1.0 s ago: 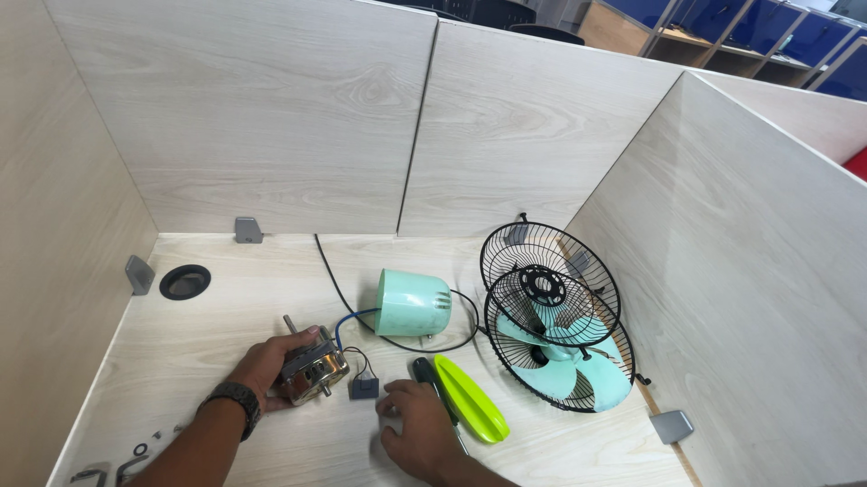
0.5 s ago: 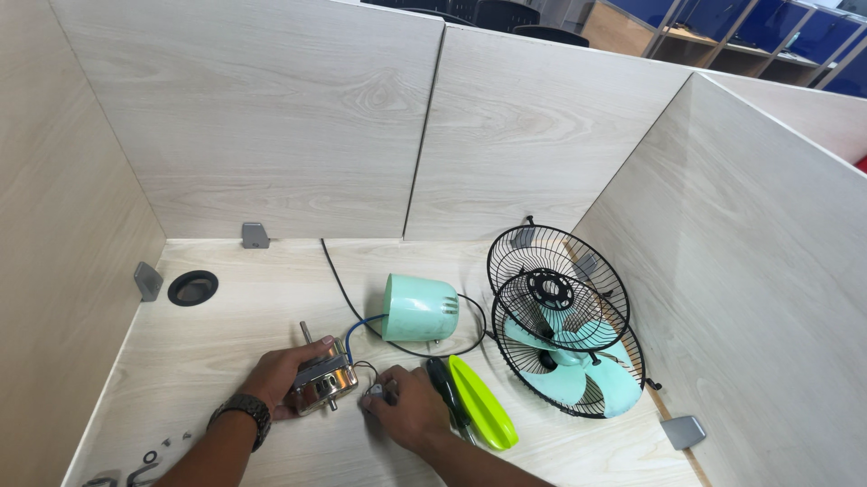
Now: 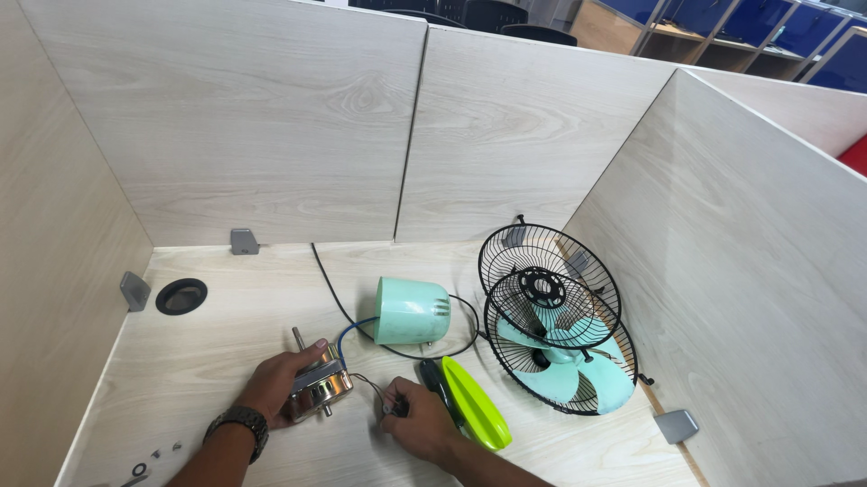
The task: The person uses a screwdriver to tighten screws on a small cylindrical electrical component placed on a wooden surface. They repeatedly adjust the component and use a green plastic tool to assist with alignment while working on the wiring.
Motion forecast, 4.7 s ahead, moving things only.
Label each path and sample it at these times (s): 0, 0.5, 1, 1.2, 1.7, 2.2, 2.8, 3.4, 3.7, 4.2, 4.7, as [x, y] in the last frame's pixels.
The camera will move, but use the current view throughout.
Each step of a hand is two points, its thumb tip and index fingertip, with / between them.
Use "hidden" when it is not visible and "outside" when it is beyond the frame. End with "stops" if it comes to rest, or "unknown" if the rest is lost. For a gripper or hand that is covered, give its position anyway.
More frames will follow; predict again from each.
metal fan motor: [317, 381] [325, 373] [323, 370] [331, 371] [331, 370] [341, 368] stops
small black capacitor with wires: [398, 406] [401, 400] [397, 404] [410, 391] [398, 392] [383, 385] [378, 379] [366, 373] stops
left hand: [319, 341]/[317, 370] [339, 425]/[298, 336] [327, 398]/[308, 341] [334, 380]/[311, 341] [337, 376]/[315, 340] [357, 373]/[330, 331] [367, 386]/[324, 339] [359, 393]/[329, 332] [354, 394]/[330, 334] stops
right hand: [384, 425]/[391, 414] [388, 420]/[394, 412] [396, 409]/[392, 400] [402, 402]/[403, 385] [384, 397]/[390, 385] [366, 412]/[378, 375] [363, 391]/[385, 378] [364, 382]/[374, 378] [369, 379]/[378, 378] [366, 382]/[380, 377] [366, 376]/[372, 372]

